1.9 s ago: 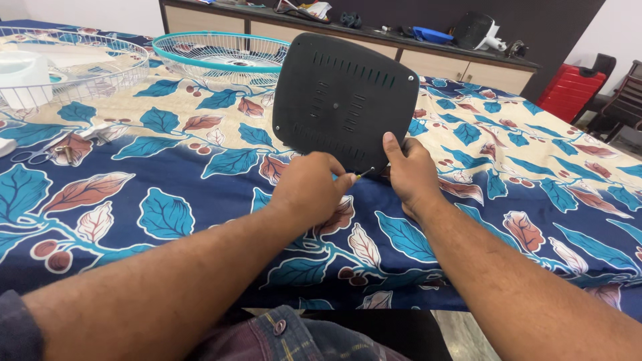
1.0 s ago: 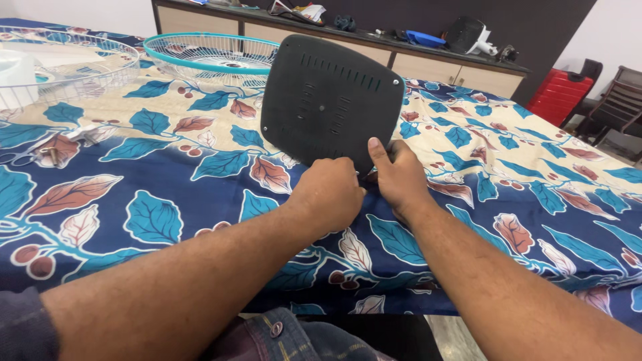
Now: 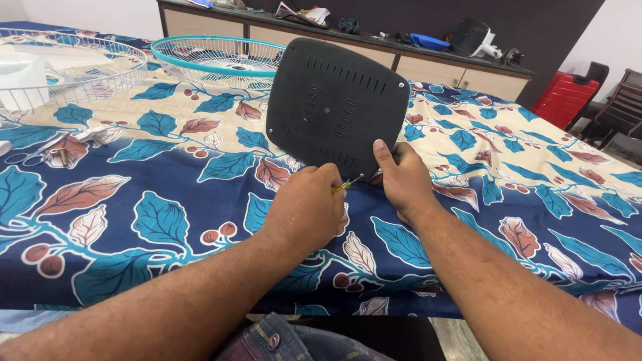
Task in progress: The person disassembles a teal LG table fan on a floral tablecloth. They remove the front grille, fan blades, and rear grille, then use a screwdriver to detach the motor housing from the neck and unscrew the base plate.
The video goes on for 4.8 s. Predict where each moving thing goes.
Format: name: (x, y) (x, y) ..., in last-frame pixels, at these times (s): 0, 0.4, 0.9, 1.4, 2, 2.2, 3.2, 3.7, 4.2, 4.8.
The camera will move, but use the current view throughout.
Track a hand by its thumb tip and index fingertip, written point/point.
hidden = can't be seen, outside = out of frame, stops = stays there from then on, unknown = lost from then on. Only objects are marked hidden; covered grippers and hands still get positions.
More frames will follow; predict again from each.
black fan base: (332, 108) (333, 110) (334, 110) (337, 108) (346, 110) stops
yellow-handled screwdriver: (343, 187) (346, 184) (350, 180) (351, 195) (361, 201) (358, 204) (367, 201) (362, 200) (361, 203) (368, 199)
left hand: (345, 192)/(335, 193) (350, 192)/(336, 189) (351, 189)/(336, 188) (349, 176)/(360, 194) (354, 183)/(374, 194) (365, 183)/(357, 193) (376, 216)/(378, 199) (371, 211)/(377, 200) (372, 216)/(377, 204) (377, 215)/(377, 197)
right hand: (380, 139)/(377, 156) (382, 140)/(376, 152) (381, 140)/(376, 156) (379, 140)/(382, 155) (364, 178)/(354, 189) (368, 181)/(360, 189) (371, 174)/(362, 182) (370, 178)/(362, 183) (365, 174)/(353, 185) (370, 169)/(356, 182)

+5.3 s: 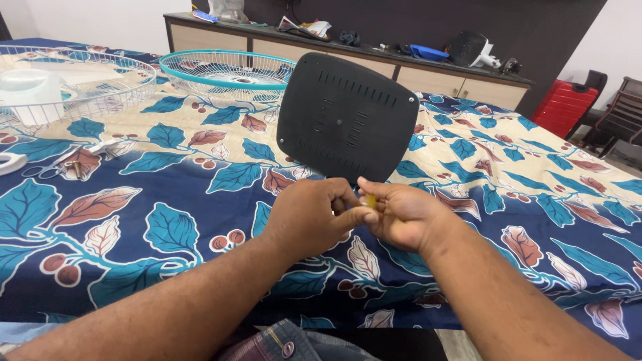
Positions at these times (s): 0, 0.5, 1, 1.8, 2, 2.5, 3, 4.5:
yellow-handled screwdriver: (369, 202) (412, 183) (398, 192) (398, 182) stops
left hand: (372, 217)/(348, 212) (357, 200)/(348, 189) (371, 184)/(360, 184) (370, 183)/(358, 185) (376, 181)/(360, 182) (370, 175)/(353, 185) (369, 180)/(359, 181) (366, 173)/(356, 189)
right hand: (364, 181)/(359, 190) (414, 143)/(404, 155) (383, 155)/(385, 157) stops

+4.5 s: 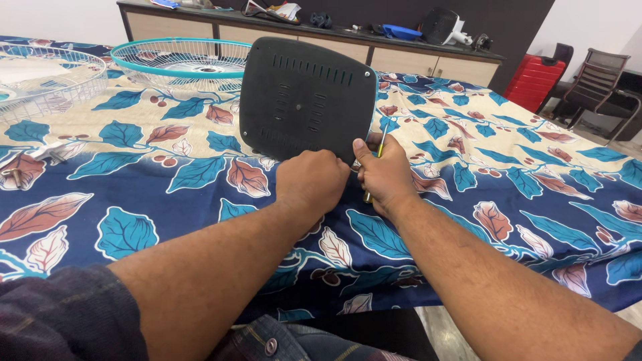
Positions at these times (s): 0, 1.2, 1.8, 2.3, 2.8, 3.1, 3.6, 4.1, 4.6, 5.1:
black fan base: (304, 105) (299, 116) (299, 116) (299, 116) (299, 116) (299, 116) (299, 116) (298, 118) (321, 116) (322, 118)
yellow-handled screwdriver: (375, 168) hidden (94, 212) (35, 214) (51, 213) (129, 191) (236, 161) (213, 167) (221, 171) (220, 167)
left hand: (341, 162)/(332, 179) (324, 164)/(315, 171) outside outside outside outside (235, 183)/(231, 171) (215, 180)/(209, 172) (222, 180)/(211, 169) (221, 175)/(212, 166)
right hand: (354, 141)/(360, 141) (347, 137)/(366, 152) (89, 239)/(106, 224) (11, 229)/(25, 214) (29, 233)/(42, 214) (115, 197)/(134, 193) (234, 118)/(225, 144) (323, 154)/(376, 128) (350, 147)/(395, 137) (350, 147)/(389, 140)

